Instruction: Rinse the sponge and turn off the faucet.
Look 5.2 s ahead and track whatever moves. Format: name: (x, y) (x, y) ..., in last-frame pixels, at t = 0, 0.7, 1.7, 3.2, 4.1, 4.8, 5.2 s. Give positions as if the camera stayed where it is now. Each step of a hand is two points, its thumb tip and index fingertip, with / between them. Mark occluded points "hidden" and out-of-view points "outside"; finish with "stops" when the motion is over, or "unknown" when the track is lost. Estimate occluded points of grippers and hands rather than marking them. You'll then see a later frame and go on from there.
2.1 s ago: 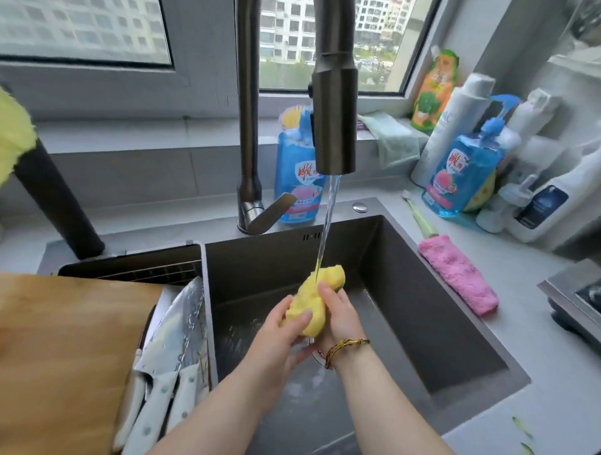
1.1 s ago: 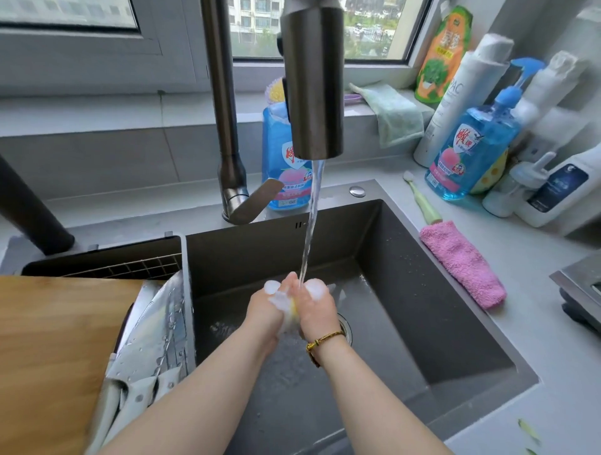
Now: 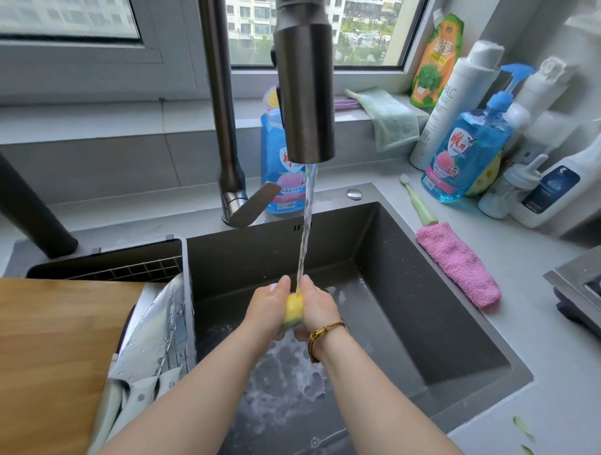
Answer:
yellow sponge: (294, 309) (290, 294) (295, 300) (299, 302) (289, 332) (280, 330) (217, 292)
left hand: (284, 273)/(295, 293) (294, 276)/(294, 283) (308, 274)/(305, 297) (309, 276)/(301, 290) (282, 285)/(293, 319) (278, 310)/(273, 299) (206, 305)/(194, 270)
right hand: (301, 275)/(290, 294) (300, 280)/(291, 281) (311, 287)/(300, 297) (316, 273)/(298, 286) (294, 298)/(283, 320) (297, 306)/(295, 310) (219, 291)/(245, 263)

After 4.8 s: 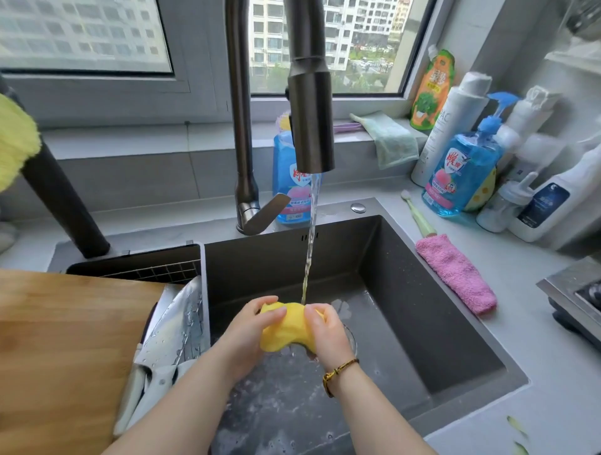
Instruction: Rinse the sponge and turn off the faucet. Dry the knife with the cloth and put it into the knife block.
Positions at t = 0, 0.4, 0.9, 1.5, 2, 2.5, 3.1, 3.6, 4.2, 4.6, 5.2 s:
yellow sponge: (288, 326) (234, 289) (187, 223) (186, 225) (181, 224) stops
fluffy yellow cloth: (14, 139) (14, 139) (14, 139) (14, 139) (14, 139) (14, 139) (14, 139) (14, 139) (14, 139) (14, 139) outside
left hand: (287, 307)/(282, 298) (223, 300)/(213, 270) (172, 226)/(165, 205) (169, 221)/(167, 206) (225, 269)/(218, 242) (266, 268)/(273, 252) (305, 304)/(305, 311) (254, 309)/(239, 271) (190, 284)/(197, 270) outside outside
right hand: (304, 304)/(302, 307) (235, 288)/(258, 264) (193, 227)/(201, 209) (196, 223)/(199, 216) (242, 246)/(260, 214) (284, 290)/(270, 274) (338, 290)/(328, 284) (268, 193)/(274, 204) (262, 229)/(258, 225) (62, 196)/(74, 202) outside

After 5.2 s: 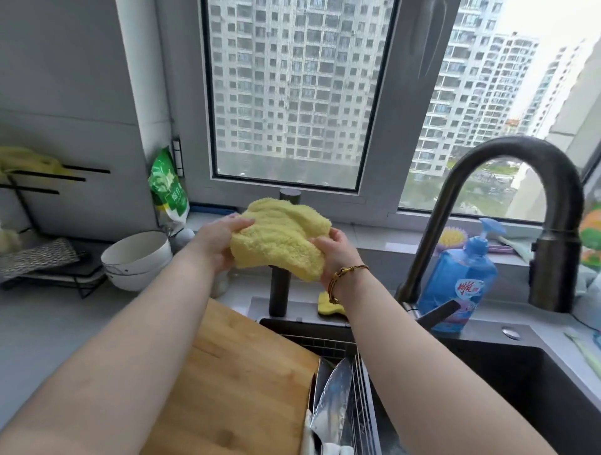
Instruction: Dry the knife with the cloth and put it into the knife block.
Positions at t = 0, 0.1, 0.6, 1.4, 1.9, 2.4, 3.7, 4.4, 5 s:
fluffy yellow cloth: (280, 238) (279, 235) (397, 376) outside outside outside outside (407, 439) (396, 441)
white-handled chef's knife: (332, 413) (332, 413) (332, 413) (332, 413) (332, 413) (332, 413) (332, 413) (332, 413) (329, 434)
left hand: (256, 219)/(258, 216) (251, 215)/(239, 196) (388, 367)/(336, 280) outside outside outside outside outside/(324, 438) outside/(317, 450)
right hand: (302, 241)/(307, 226) (309, 239)/(316, 218) (458, 373)/(438, 342) outside outside outside outside (405, 408)/(413, 393) (393, 414)/(398, 397)

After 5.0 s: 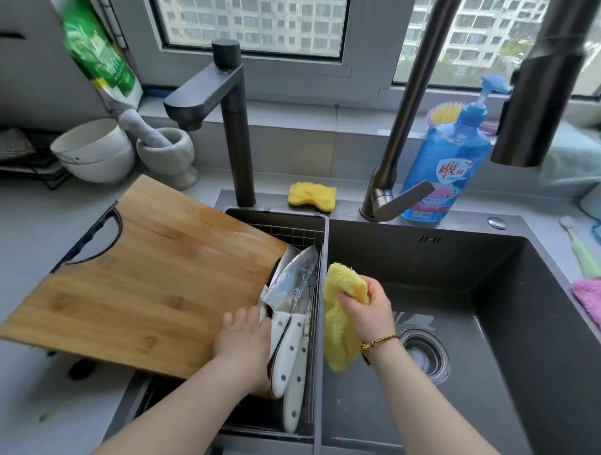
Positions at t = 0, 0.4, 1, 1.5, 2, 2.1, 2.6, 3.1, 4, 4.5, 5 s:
fluffy yellow cloth: (342, 311) (337, 314) (344, 319) (392, 307) (442, 273) (460, 274) (426, 292) (413, 284) (385, 317) (371, 311) (382, 290)
white-handled chef's knife: (281, 305) (277, 300) (262, 271) (345, 291) (370, 299) (370, 298) (377, 302) (373, 298) (367, 283) (387, 291) (372, 292)
left hand: (268, 366)/(266, 316) (252, 338)/(252, 303) (228, 330)/(231, 297) (327, 338)/(321, 327) (339, 350)/(343, 332) (344, 356)/(342, 322) (357, 331)/(363, 328) (368, 330)/(357, 324) (350, 300)/(362, 320) (371, 314)/(359, 297) (370, 307)/(363, 288)
right hand: (338, 289)/(345, 274) (329, 296)/(333, 291) (346, 287)/(346, 293) (376, 306)/(394, 280) (446, 270)/(453, 246) (469, 266)/(476, 246) (426, 277)/(433, 260) (419, 292)/(418, 259) (396, 324)/(382, 291) (380, 324)/(374, 287) (389, 317)/(377, 282)

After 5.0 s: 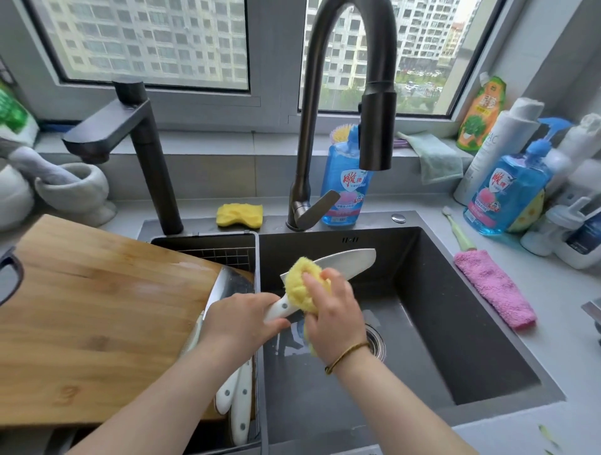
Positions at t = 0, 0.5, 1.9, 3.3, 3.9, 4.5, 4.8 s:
fluffy yellow cloth: (304, 286) (335, 281) (105, 372) hidden hidden hidden hidden
left hand: (295, 302)/(289, 288) (283, 310)/(278, 291) outside unknown
right hand: (312, 308)/(300, 280) (345, 280)/(335, 251) (65, 330)/(79, 323) unknown

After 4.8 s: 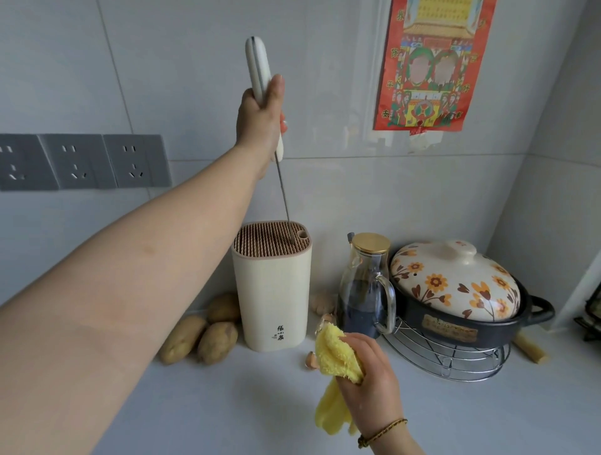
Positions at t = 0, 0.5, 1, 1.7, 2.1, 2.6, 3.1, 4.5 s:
fluffy yellow cloth: (336, 366) (338, 376) (337, 370) (340, 372) (343, 372) (367, 378) outside hidden
white-handled chef's knife: (278, 158) (290, 194) (273, 147) (280, 170) (282, 205) (282, 211) (259, 231) hidden
left hand: (275, 76)/(275, 98) (300, 142)/(293, 151) (269, 69)/(267, 88) (283, 103)/(279, 118) (288, 175)/(284, 182) (289, 205)/(274, 201) (393, 357)/(410, 394) unknown
right hand: (335, 367)/(332, 336) (336, 379)/(333, 344) (334, 374)/(331, 339) (337, 375)/(334, 341) (339, 374)/(333, 339) (366, 379)/(354, 348) outside unknown

